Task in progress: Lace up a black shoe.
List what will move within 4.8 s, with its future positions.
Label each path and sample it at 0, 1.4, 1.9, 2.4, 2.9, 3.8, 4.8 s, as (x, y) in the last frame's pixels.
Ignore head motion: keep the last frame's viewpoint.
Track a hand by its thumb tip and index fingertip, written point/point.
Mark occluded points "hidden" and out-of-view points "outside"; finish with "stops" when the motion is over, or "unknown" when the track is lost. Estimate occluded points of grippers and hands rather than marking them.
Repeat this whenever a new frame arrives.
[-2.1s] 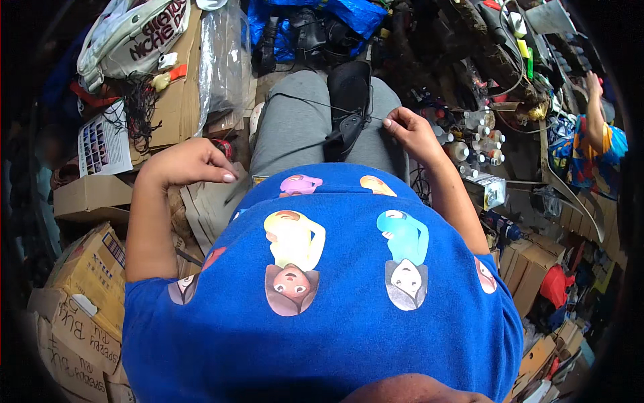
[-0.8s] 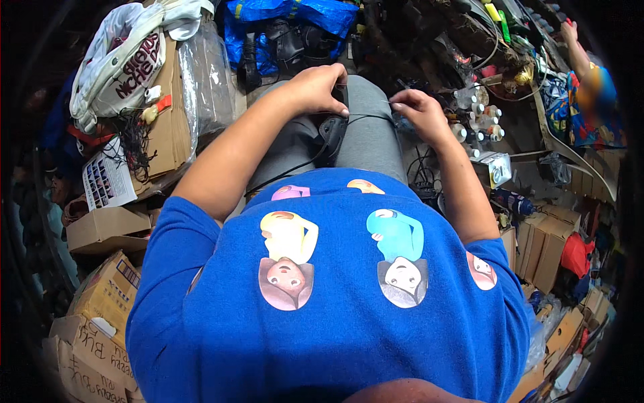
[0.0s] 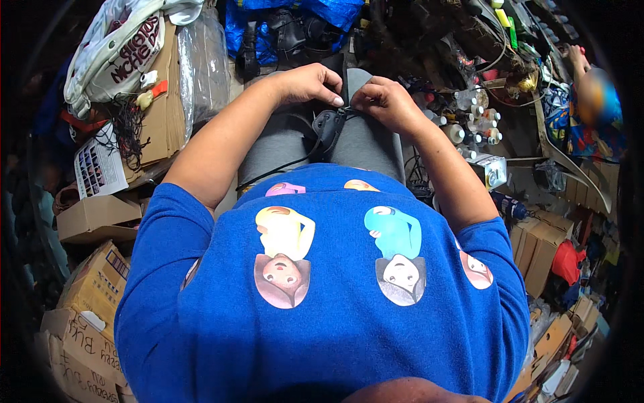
black shoe: (330, 115) (329, 112) (330, 102) (330, 102) (330, 102) (339, 112) (340, 118)
thin black lace: (348, 111) (341, 106) (345, 106) (342, 108) (341, 117) (341, 117) (355, 126)
left hand: (342, 107)/(336, 104) (331, 95)/(341, 82) (272, 108)/(266, 106) (243, 61)/(242, 82) (278, 91)/(260, 63) (348, 105)/(356, 83) (351, 105)/(360, 90)
right hand: (361, 108)/(355, 102) (355, 112)/(352, 107) (386, 92)/(390, 95) (430, 89)/(427, 112) (400, 95)/(405, 65) (359, 109)/(373, 105) (383, 130)/(372, 117)

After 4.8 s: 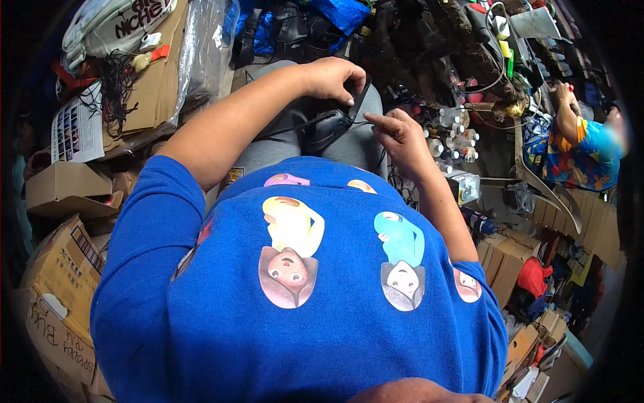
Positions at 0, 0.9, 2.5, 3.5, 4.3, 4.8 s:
black shoe: (335, 115) (338, 109) (333, 101) stops
thin black lace: (353, 123) (350, 117) (310, 85) (281, 89) (292, 99) (292, 99)
left hand: (348, 104)/(359, 91) (341, 110)/(356, 105) (269, 48)/(266, 47) (189, 75)/(196, 64) (225, 65)/(228, 54) (239, 116)/(245, 109)
right hand: (377, 132)/(368, 118) (369, 126)/(359, 117) (363, 132)/(349, 112) (362, 132)/(351, 114) unknown

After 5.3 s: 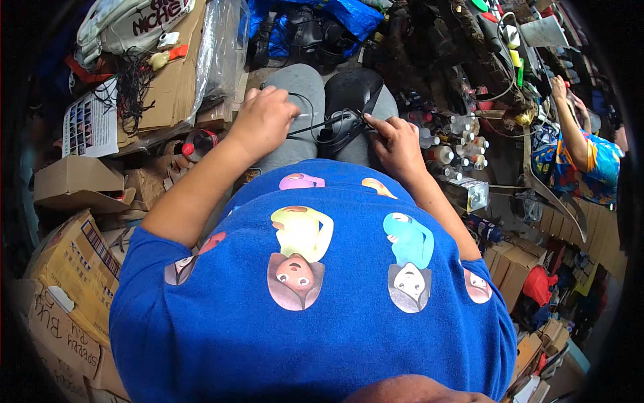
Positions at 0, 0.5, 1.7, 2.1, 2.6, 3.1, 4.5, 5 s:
thin black lace: (310, 106) (348, 108) (351, 110) (352, 110) (354, 110) (354, 111) stops
left hand: (291, 119)/(296, 114) (330, 107)/(342, 103) (328, 105)/(340, 102) (328, 105)/(339, 102) (331, 107)/(342, 105) (329, 107)/(342, 105) (327, 112)/(342, 113) (341, 110)/(348, 106)
right hand: (376, 138)/(367, 120) (387, 126)/(371, 115) (380, 123)/(369, 116) (380, 122)/(370, 115) (379, 122)/(368, 115) (379, 122)/(369, 115) (377, 127)/(369, 115) (369, 124)/(367, 114)

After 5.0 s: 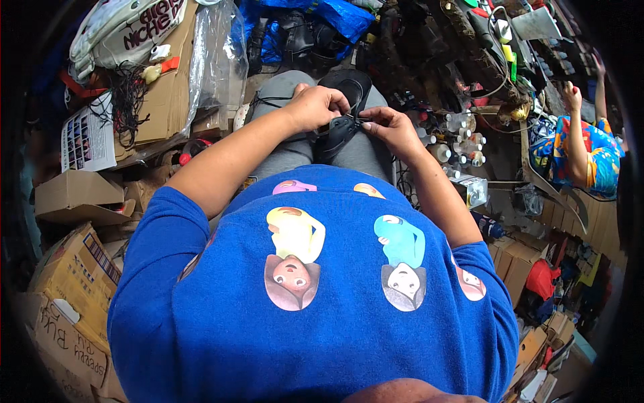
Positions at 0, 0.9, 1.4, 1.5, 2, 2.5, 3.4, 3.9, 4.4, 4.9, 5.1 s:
black shoe: (341, 113) (340, 114) (338, 115) (340, 115) (340, 113) (337, 115) (337, 115) (337, 115) (314, 123) (337, 115) (339, 115)
thin black lace: (352, 116) (363, 123) (370, 122) (373, 115) (353, 118) (333, 114) (322, 105) (352, 124) (355, 125) (359, 121) (368, 125)
left hand: (335, 115)/(341, 110) (341, 111)/(342, 108) (338, 115)/(341, 112) (338, 116)/(340, 112) (330, 114)/(335, 111) (240, 110)/(246, 106) (77, 87)/(77, 78) (304, 127)/(315, 105) (231, 116)/(223, 127) (321, 107)/(333, 99) (331, 117)/(334, 110)
right hand: (363, 127)/(361, 117) (377, 137)/(383, 135) (402, 131)/(403, 129) (406, 111)/(408, 108) (372, 121)/(373, 118) (411, 132)/(410, 130) (475, 182)/(476, 176) (384, 148)/(387, 127) (425, 141)/(427, 145) (431, 154)/(432, 157) (431, 155)/(433, 160)

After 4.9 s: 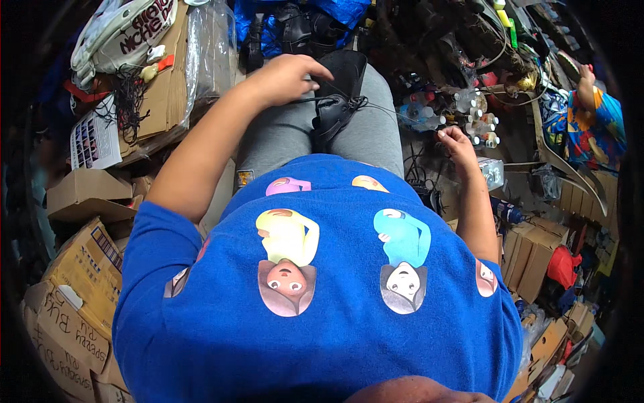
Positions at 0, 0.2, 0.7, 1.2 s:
thin black lace: (362, 104) (370, 106) (334, 97) (368, 108)
left hand: (316, 88)/(327, 79) (328, 98)/(331, 91) (181, 65)/(182, 65) (354, 100)/(361, 70)
right hand: (439, 132)/(441, 136) (439, 134)/(442, 139) (446, 137)/(444, 140) (386, 102)/(385, 95)

